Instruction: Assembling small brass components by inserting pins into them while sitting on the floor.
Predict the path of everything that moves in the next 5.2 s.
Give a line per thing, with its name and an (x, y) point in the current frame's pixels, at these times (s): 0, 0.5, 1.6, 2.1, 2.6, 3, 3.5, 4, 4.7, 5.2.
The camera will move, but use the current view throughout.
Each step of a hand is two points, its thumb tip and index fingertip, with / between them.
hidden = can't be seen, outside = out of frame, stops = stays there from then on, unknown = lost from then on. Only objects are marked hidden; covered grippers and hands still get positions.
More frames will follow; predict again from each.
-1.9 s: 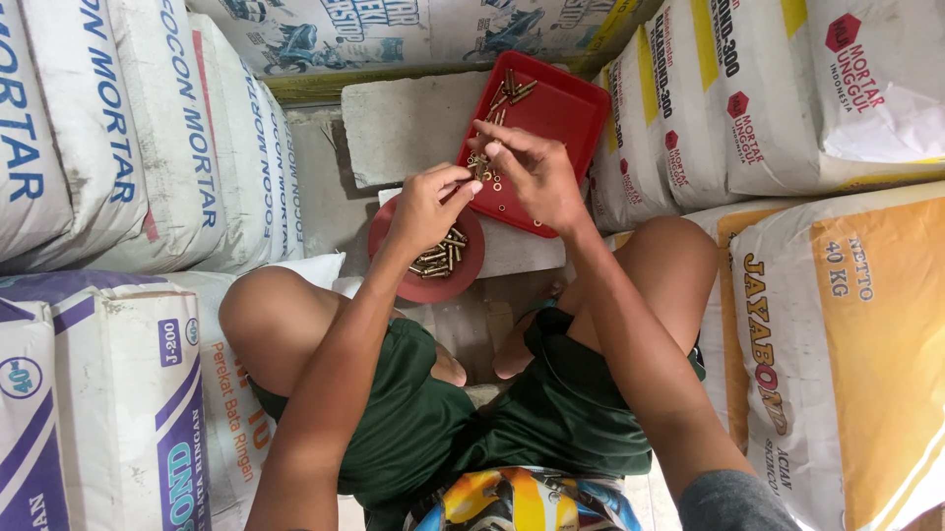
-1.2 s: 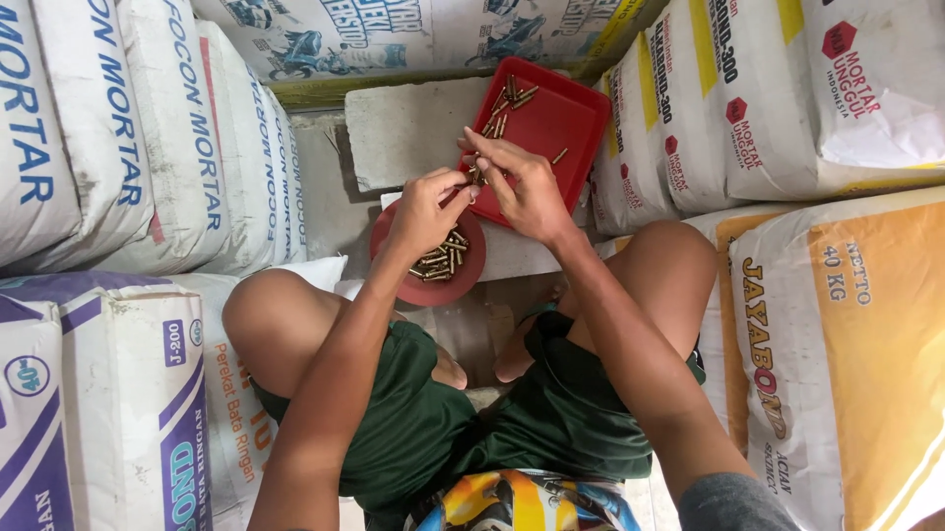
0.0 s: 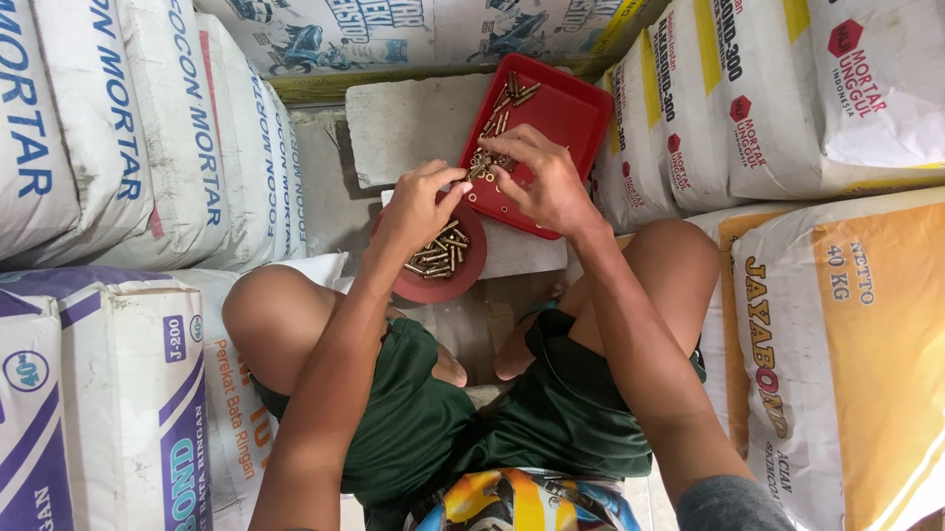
brass anchor bolt: (470, 174) (470, 172) (470, 172) (473, 172) (474, 165) (463, 146) (466, 154) (470, 160) stops
left hand: (463, 188)/(467, 178) (461, 187)/(465, 174) (463, 185)/(465, 173) (463, 186)/(466, 176) (463, 180)/(466, 169) (443, 159)/(444, 146) (446, 162)/(451, 151) (452, 164)/(454, 154) stops
right hand: (497, 170)/(482, 147) (485, 173)/(484, 161) (491, 169)/(482, 159) (491, 171)/(486, 156) (493, 164)/(489, 147) (487, 151)/(486, 129) (484, 157)/(486, 140) (490, 160)/(492, 152) (496, 164)/(490, 145) (498, 150)/(497, 175)

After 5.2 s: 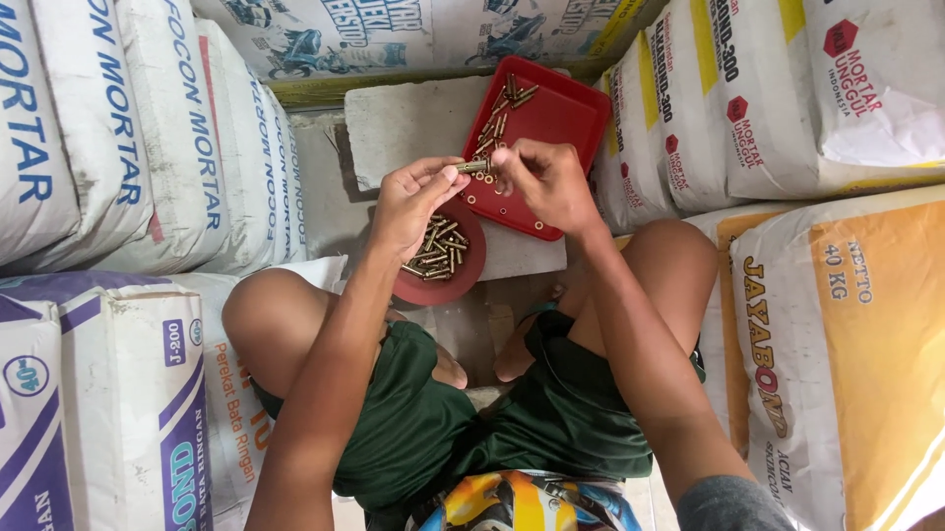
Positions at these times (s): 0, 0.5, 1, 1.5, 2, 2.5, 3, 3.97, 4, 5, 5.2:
brass anchor bolt: (471, 167) (474, 168) (473, 166) (472, 165) (473, 166) (472, 168) (467, 167) (473, 166) (472, 168) (446, 180) (430, 219)
left hand: (455, 170)/(459, 158) (458, 173)/(460, 160) (456, 173)/(459, 159) (454, 172)/(455, 158) (457, 174)/(458, 160) (454, 172)/(457, 160) (452, 172)/(454, 161) (454, 173)/(456, 162) (454, 173)/(457, 162) (433, 192)/(435, 177) (413, 220)/(405, 215)
right hand: (498, 154)/(497, 179) (502, 170)/(493, 149) (497, 167)/(493, 175) (501, 157)/(491, 153) (498, 157)/(490, 173) (494, 174)/(487, 151) (493, 181)/(489, 176) (493, 175)/(489, 160) (491, 181)/(489, 162) (463, 175)/(461, 168) (464, 196)/(463, 191)

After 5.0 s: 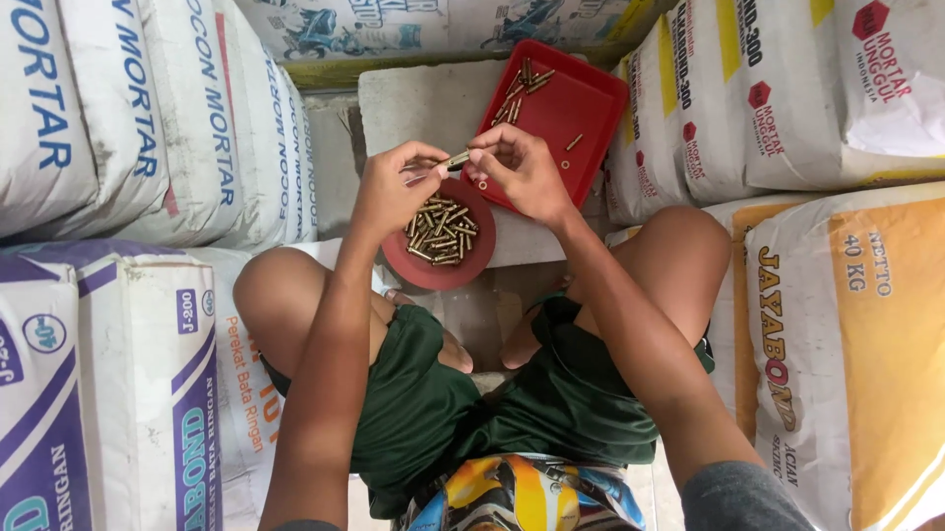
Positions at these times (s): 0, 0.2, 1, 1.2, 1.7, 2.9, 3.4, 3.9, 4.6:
brass anchor bolt: (456, 161) (439, 202) hidden hidden hidden hidden hidden hidden hidden
brass anchor bolt: hidden hidden hidden hidden hidden (468, 131) (477, 155) stops
left hand: (443, 173)/(445, 158) (423, 202)/(414, 197) (493, 169)/(496, 166) (495, 185)/(498, 185) (502, 184)/(508, 184) (467, 135)/(474, 133) (472, 157)/(478, 157) stops
right hand: (474, 156)/(471, 149) (473, 179)/(472, 174) (527, 159)/(524, 152) (519, 161)/(527, 148) (529, 172)/(532, 160) (500, 126)/(497, 121) (514, 178)/(517, 172) (510, 177)/(513, 164) (512, 172)/(514, 164)

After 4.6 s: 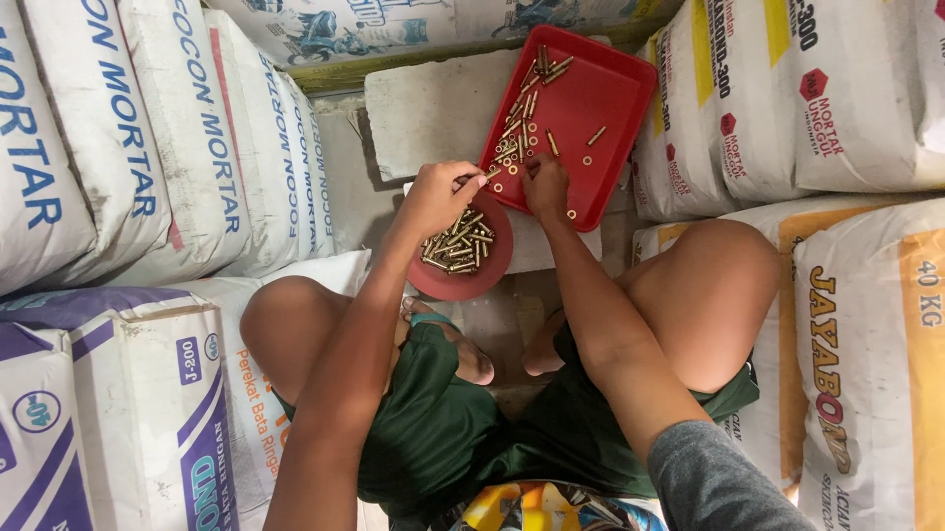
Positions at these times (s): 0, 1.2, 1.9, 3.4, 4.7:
left hand: (479, 182)/(485, 180) (489, 197)/(496, 181) (490, 192)/(496, 178) (491, 197)/(500, 182) (482, 196)/(491, 188)
right hand: (525, 177)/(527, 168) (514, 166)/(523, 157) (511, 170)/(519, 164) (529, 172)/(523, 158) (511, 187)/(508, 180)

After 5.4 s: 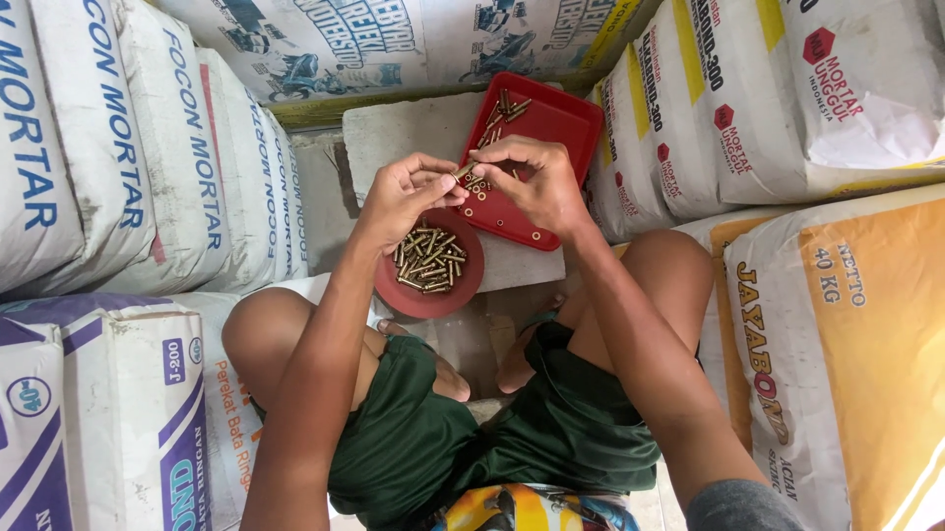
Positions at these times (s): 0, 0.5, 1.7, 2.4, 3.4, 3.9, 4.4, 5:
right hand: (479, 169)/(475, 157) (479, 169)/(476, 161) (490, 178)/(484, 161) (484, 183)/(481, 167) (480, 173)/(486, 186) (480, 177)/(477, 166) (476, 185)/(472, 164) (473, 173)/(470, 160)

